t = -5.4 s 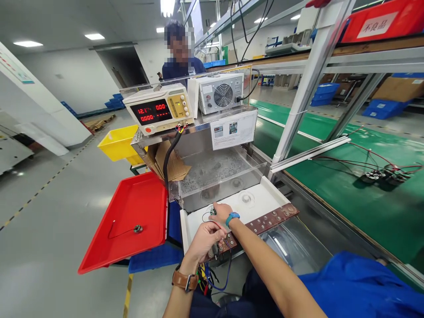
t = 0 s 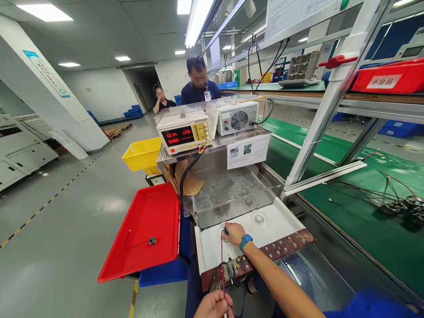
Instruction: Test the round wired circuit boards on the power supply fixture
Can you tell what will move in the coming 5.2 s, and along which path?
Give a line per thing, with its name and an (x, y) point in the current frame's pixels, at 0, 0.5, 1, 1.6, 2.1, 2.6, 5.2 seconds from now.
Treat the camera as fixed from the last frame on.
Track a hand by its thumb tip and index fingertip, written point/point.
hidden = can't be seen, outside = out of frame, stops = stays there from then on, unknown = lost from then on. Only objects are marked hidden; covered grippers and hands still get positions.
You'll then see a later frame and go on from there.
right hand: (223, 236)/(226, 230) (226, 235)/(227, 230) (225, 236)/(227, 230) (226, 236)/(226, 230) (225, 236)/(227, 230) (225, 237)/(226, 231) (233, 229)/(235, 228)

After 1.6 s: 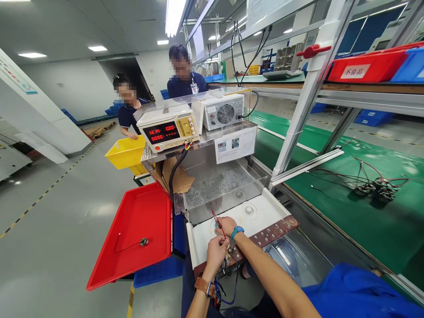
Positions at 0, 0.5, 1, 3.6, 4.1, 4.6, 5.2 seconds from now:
round wired circuit board: hidden hidden hidden (228, 222) (226, 220) (216, 224) (218, 224)
right hand: (217, 229)/(218, 223) (217, 230)/(218, 224) (217, 231)/(217, 225) (222, 222)/(224, 222) (225, 222)/(224, 216) (213, 223)/(221, 222) (220, 228)/(217, 220)

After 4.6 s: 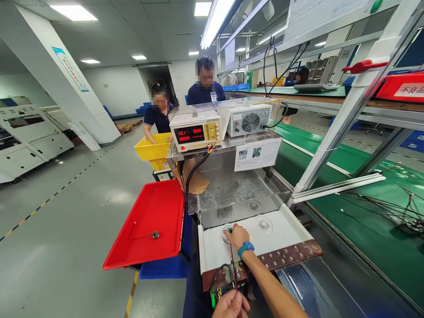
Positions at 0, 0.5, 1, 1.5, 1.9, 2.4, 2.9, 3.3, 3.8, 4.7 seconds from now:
left hand: (238, 290)/(246, 307) (238, 258)/(238, 261) (243, 249)/(244, 252) (242, 250)/(243, 255) stops
right hand: (225, 230)/(233, 230) (232, 236)/(230, 227) (231, 236)/(229, 229) (232, 236)/(229, 229) (231, 236)/(228, 230) stops

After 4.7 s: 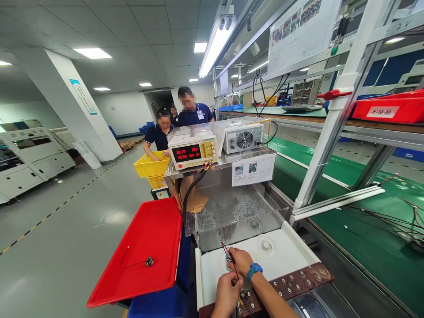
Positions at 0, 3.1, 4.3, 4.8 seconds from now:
round wired circuit board: (230, 258) (228, 256) (287, 244) (296, 252)
left hand: (240, 281)/(244, 286) (240, 281)/(245, 286) (246, 276)/(245, 273) unknown

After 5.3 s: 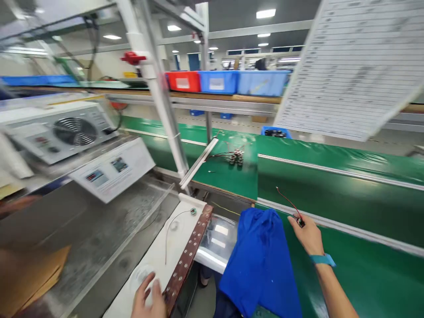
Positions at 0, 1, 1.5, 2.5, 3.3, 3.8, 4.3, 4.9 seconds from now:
round wired circuit board: (300, 222) (127, 292) (126, 294) (133, 289) (129, 296) (159, 227) (239, 171) hidden
left hand: (157, 276)/(155, 271) outside (132, 308)/(142, 305) (155, 292)/(159, 296) (159, 290)/(159, 297) unknown
right hand: (290, 215)/(293, 216) (137, 292)/(131, 284) (140, 290)/(139, 283) (140, 290)/(140, 284) (139, 294)/(137, 288) (154, 229)/(158, 225) (234, 171)/(239, 169) (192, 218)/(189, 213)

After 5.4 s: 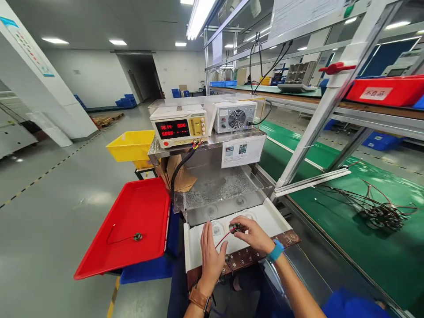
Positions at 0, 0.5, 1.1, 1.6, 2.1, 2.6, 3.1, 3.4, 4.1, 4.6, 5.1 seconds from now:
round wired circuit board: (235, 228) (218, 231) (222, 250) (231, 220) (216, 227) (216, 228) (218, 228) (218, 227) (216, 228) stops
left hand: (222, 238)/(214, 224) (209, 246)/(206, 236) (217, 249)/(219, 241) (210, 258)/(213, 268) (227, 297)/(228, 308) (217, 241)/(216, 244) (226, 245)/(227, 248) (226, 247)/(227, 249) stops
right hand: (236, 231)/(230, 223) (220, 238)/(213, 228) (225, 260)/(219, 238) (226, 225)/(227, 217) (217, 231)/(216, 226) (215, 234)/(216, 226) stops

